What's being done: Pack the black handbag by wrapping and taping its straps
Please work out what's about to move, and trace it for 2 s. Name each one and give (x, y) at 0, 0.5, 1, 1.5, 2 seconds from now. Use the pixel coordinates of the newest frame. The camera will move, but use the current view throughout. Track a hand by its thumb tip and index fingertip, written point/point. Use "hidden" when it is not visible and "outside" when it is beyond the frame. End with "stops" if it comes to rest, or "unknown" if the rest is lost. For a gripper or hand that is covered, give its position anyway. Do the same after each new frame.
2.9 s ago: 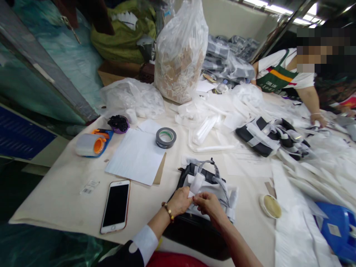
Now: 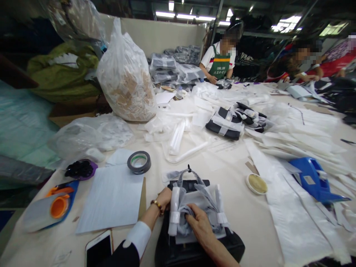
right hand: (188, 216)/(183, 213) (222, 191)/(220, 187) (211, 194)/(214, 199) (214, 197)/(211, 199) (214, 206)/(213, 207)

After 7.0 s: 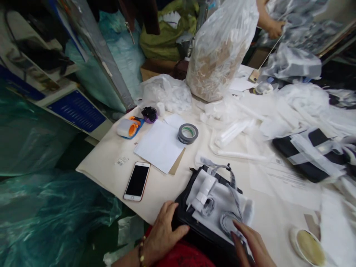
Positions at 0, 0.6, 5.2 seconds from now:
black handbag with wrapped straps: (211, 215) (212, 211) (231, 222)
left hand: (182, 225)/(178, 205) (183, 227)/(182, 216) (209, 202)/(205, 209)

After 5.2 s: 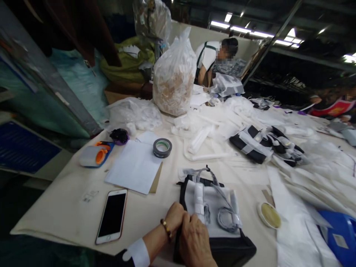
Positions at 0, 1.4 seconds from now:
left hand: (192, 208)/(190, 217) (182, 228)/(182, 216)
right hand: (191, 229)/(184, 224) (198, 223)/(192, 225)

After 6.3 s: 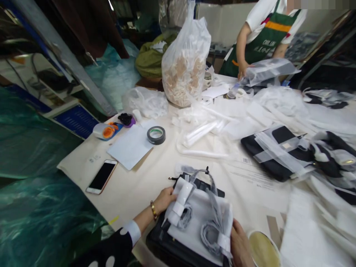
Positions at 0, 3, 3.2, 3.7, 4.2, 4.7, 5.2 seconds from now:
black handbag with wrapped straps: (192, 224) hidden hidden hidden (179, 225) stops
white foam strip: hidden hidden hidden outside (322, 249) outside (282, 266)

